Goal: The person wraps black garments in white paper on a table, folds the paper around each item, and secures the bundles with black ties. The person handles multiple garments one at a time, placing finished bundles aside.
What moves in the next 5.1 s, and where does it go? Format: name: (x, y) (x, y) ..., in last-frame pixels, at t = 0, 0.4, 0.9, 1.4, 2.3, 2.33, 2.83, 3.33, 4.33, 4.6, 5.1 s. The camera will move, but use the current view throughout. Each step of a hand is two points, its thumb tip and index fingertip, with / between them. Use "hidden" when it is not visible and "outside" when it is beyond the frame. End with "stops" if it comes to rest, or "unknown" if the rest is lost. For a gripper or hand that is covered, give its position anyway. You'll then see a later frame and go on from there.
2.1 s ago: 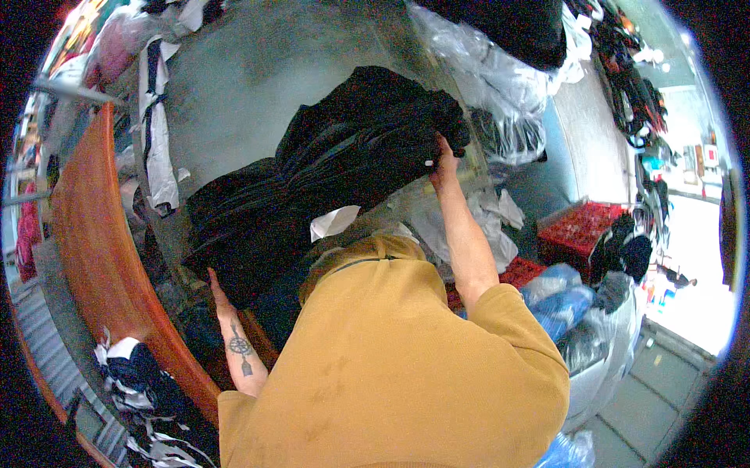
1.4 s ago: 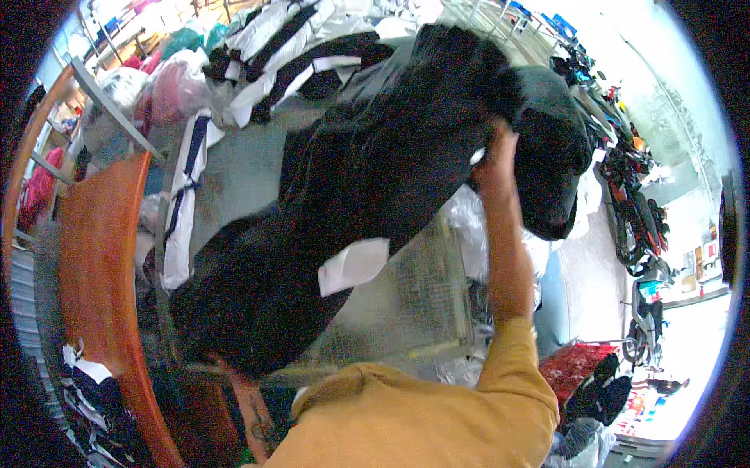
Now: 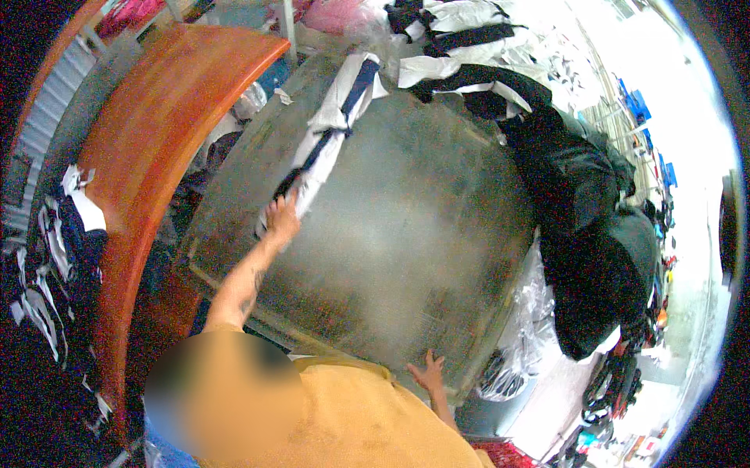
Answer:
slim navy fabric bundle in white paper: (328, 135) (314, 160) (315, 108) stops
long tapered black fabric bundle: (475, 80) (475, 80) (475, 80) (466, 77) (364, 223) (364, 223) (364, 223) (364, 223) (361, 210) (381, 233) (378, 287)
thick black bundle wrapped in white paper: (486, 105) (486, 105) (486, 105) (486, 105) (486, 105) (486, 105) (486, 105) (499, 89) (375, 158) (340, 191) (313, 214)
left hand: (297, 216)/(292, 188) (282, 252)/(274, 236) (364, 144)/(365, 97) (416, 88)/(416, 69) (332, 260)/(321, 222) (346, 245)/(337, 210) (490, 130)/(495, 115) (496, 106)/(493, 97) (291, 197)/(295, 186) (242, 232)/(242, 216) (328, 351)/(331, 309)
right hand: (405, 370)/(430, 353) (409, 328)/(434, 314) (430, 242)/(462, 244) (425, 250)/(462, 247) unknown

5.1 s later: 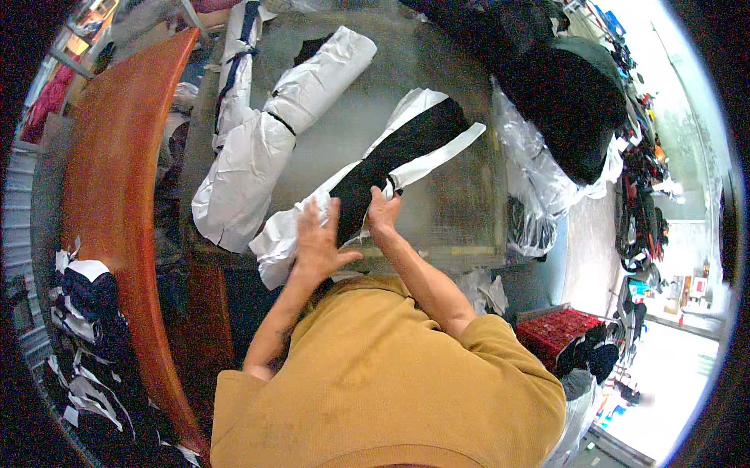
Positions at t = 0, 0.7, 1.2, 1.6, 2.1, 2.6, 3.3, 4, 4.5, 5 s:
torn white paper piece: hidden hidden hidden hidden (457, 183) (482, 220) (439, 148) (441, 193) (437, 207) (507, 208)
torn white paper piece: hidden hidden hidden hidden (323, 226) (303, 226) (301, 224) (307, 260) (303, 252) (269, 243)
left hand: (348, 246)/(330, 198) (341, 198)/(341, 171) (381, 217)/(371, 184) (381, 220)/(370, 190) (346, 219)/(355, 201) (326, 213)/(321, 176) (344, 199)/(323, 174) (352, 214)/(347, 211) (337, 210)/(336, 206) (310, 206)/(308, 204)
right hand: (372, 186)/(385, 188) (410, 212)/(414, 197) (396, 210)/(379, 177) (403, 200)/(395, 185) (438, 197)/(435, 190) (465, 213)/(474, 198) (388, 175)/(374, 134) (399, 195)/(397, 188) (416, 199)/(410, 191) (537, 214)/(536, 211)

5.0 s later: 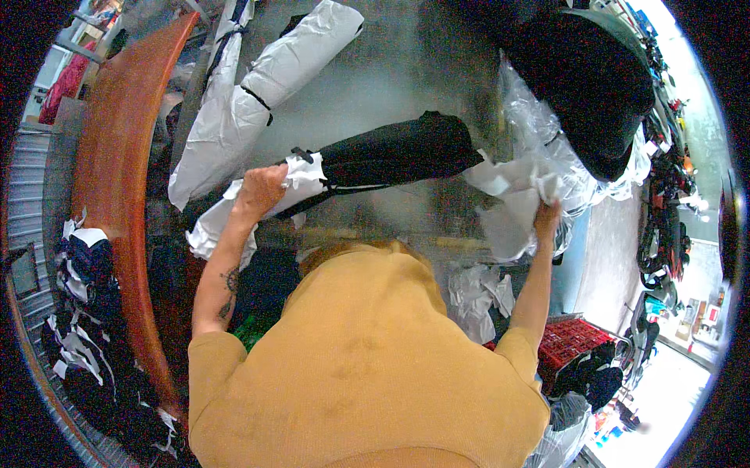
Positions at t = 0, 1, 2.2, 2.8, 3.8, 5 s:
long tapered black fabric bundle: (340, 167) (370, 158) (371, 156) (347, 163) (359, 172) (361, 175)
torn white paper piece: (234, 213) (286, 204) (304, 181) (508, 310) hidden hidden
left hand: (280, 177)/(278, 175) (315, 185)/(317, 175) (311, 109)/(313, 96) (313, 209)/(317, 158) (336, 205)/(342, 183) (352, 206)/(356, 203)
right hand: (549, 210)/(550, 207) (433, 198)/(462, 161) (309, 207)/(321, 96) (497, 319)/(530, 304) (381, 181)/(388, 177) (394, 201)/(394, 199)

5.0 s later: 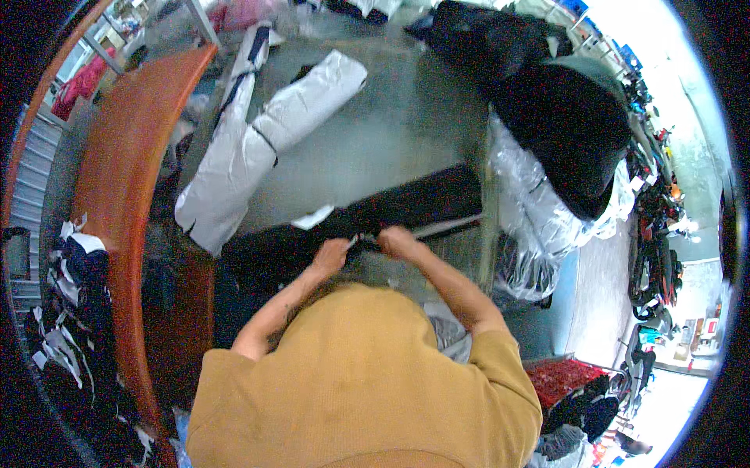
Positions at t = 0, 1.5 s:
left hand: (347, 251)/(351, 248) (346, 264)/(354, 264)
right hand: (387, 248)/(386, 247) (381, 270)/(383, 260)

